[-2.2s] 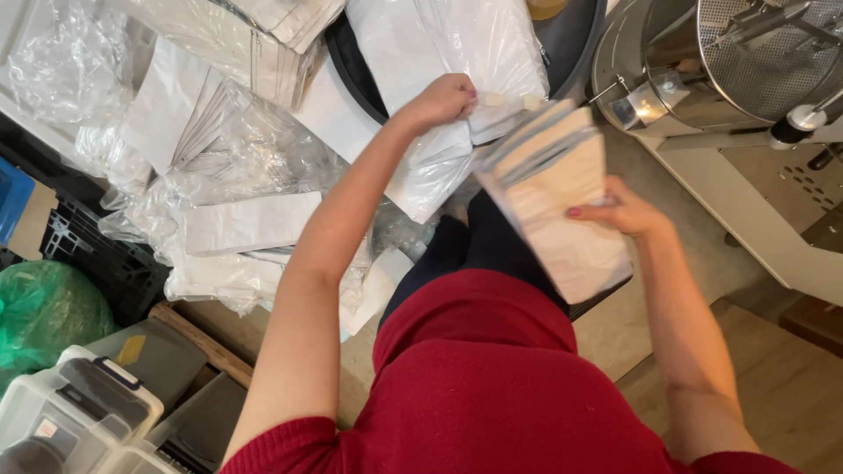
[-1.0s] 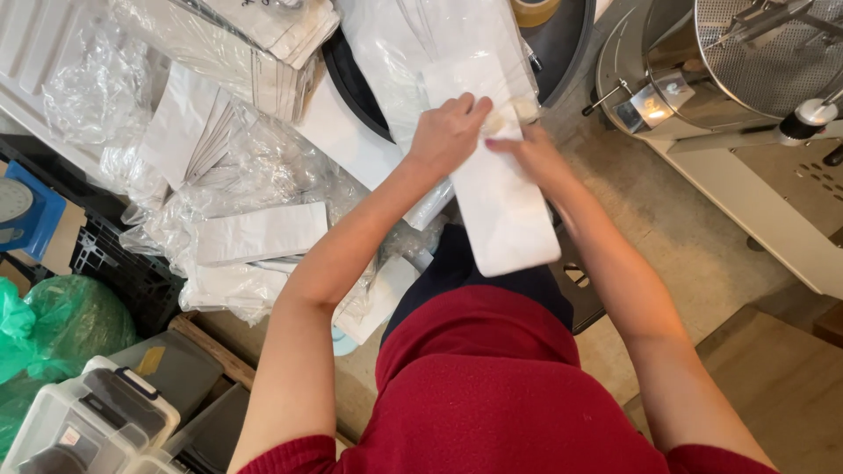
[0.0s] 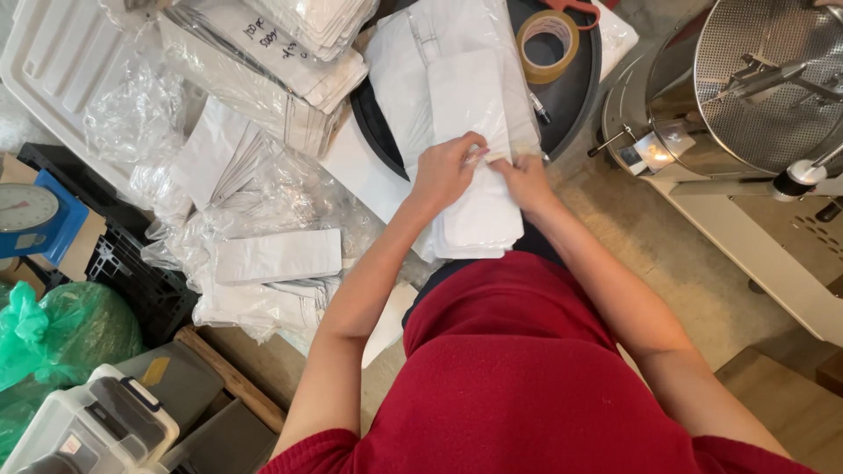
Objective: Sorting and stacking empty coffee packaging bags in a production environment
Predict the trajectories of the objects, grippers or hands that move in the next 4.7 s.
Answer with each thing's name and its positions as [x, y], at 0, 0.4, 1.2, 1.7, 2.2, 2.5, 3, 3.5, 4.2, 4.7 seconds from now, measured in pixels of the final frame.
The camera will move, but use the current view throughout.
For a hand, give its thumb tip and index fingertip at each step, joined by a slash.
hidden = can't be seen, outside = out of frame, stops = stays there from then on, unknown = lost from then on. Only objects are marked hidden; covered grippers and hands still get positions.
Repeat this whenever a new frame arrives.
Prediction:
stack of white coffee bags: [474, 154] [475, 141] [470, 99] [463, 97] [466, 105] [465, 104] [469, 100] [460, 97] [464, 87] [466, 96]
clear plastic sack of white coffee bags: [450, 87] [456, 72] [465, 66] [461, 69] [462, 74] [460, 74] [460, 65] [457, 61] [461, 65] [464, 78]
left hand: [483, 150]/[485, 147] [489, 151]/[495, 147] [506, 149]/[512, 139] [498, 146]/[477, 95] [445, 129]/[414, 110] [460, 143]/[425, 115] [495, 171]/[438, 127] [500, 213]/[448, 132] [493, 192]/[457, 129] [459, 171]/[461, 148]
right hand: [491, 162]/[493, 169] [492, 232]/[506, 202] [507, 175]/[528, 167] [489, 191]/[511, 141] [501, 172]/[519, 144] [536, 148]/[526, 138] [484, 111]/[480, 110] [455, 133]/[478, 96] [510, 174]/[528, 123] [509, 180]/[505, 155]

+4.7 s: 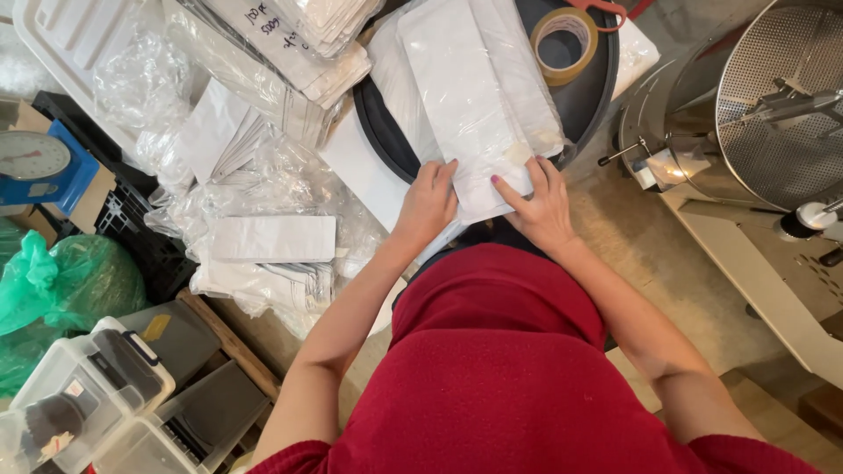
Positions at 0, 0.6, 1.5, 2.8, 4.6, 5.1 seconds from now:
clear plastic sack of white coffee bags: [465, 90] [469, 103] [464, 88] [461, 108] [408, 67] [404, 76]
left hand: [452, 182]/[456, 160] [450, 180]/[457, 175] [509, 171]/[507, 172] [365, 7]/[351, 47] [375, 83]/[374, 82] [405, 111]/[386, 101]
right hand: [501, 198]/[497, 176] [499, 192]/[502, 202] [506, 190]/[503, 194] unknown

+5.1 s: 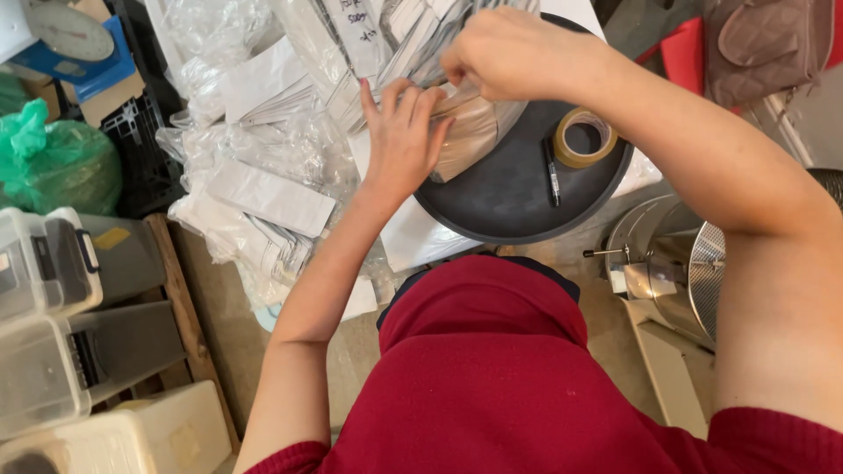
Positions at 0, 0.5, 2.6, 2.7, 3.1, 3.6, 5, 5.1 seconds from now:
clear plastic sack of white coffee bags: [461, 86] [455, 83] [462, 92] [461, 88] [450, 59] [419, 78] outside outside
left hand: [449, 114]/[439, 97] [436, 123]/[435, 112] [408, 54]/[417, 55] [405, 54]/[418, 49] [431, 68]/[422, 62] [385, 65]/[395, 61] outside outside
right hand: [481, 69]/[464, 83] [473, 84]/[482, 109] unknown

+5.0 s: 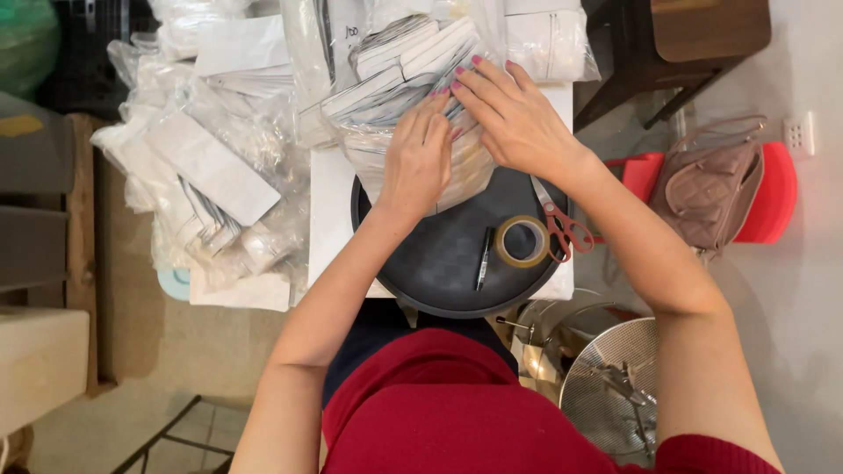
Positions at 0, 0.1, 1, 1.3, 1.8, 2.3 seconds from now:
clear plastic sack of white coffee bags: [415, 108] [416, 106] [397, 121] [392, 131] [405, 159] [411, 157]
left hand: [446, 126]/[448, 125] [446, 127]/[453, 116] [435, 157]/[415, 136] [408, 187]/[398, 190] [419, 226]/[412, 227] [417, 220]/[418, 227]
right hand: [487, 126]/[455, 87] [480, 122]/[458, 95] [453, 113]/[424, 64] [411, 128]/[404, 122] [432, 142]/[427, 147] [478, 141]/[459, 146]

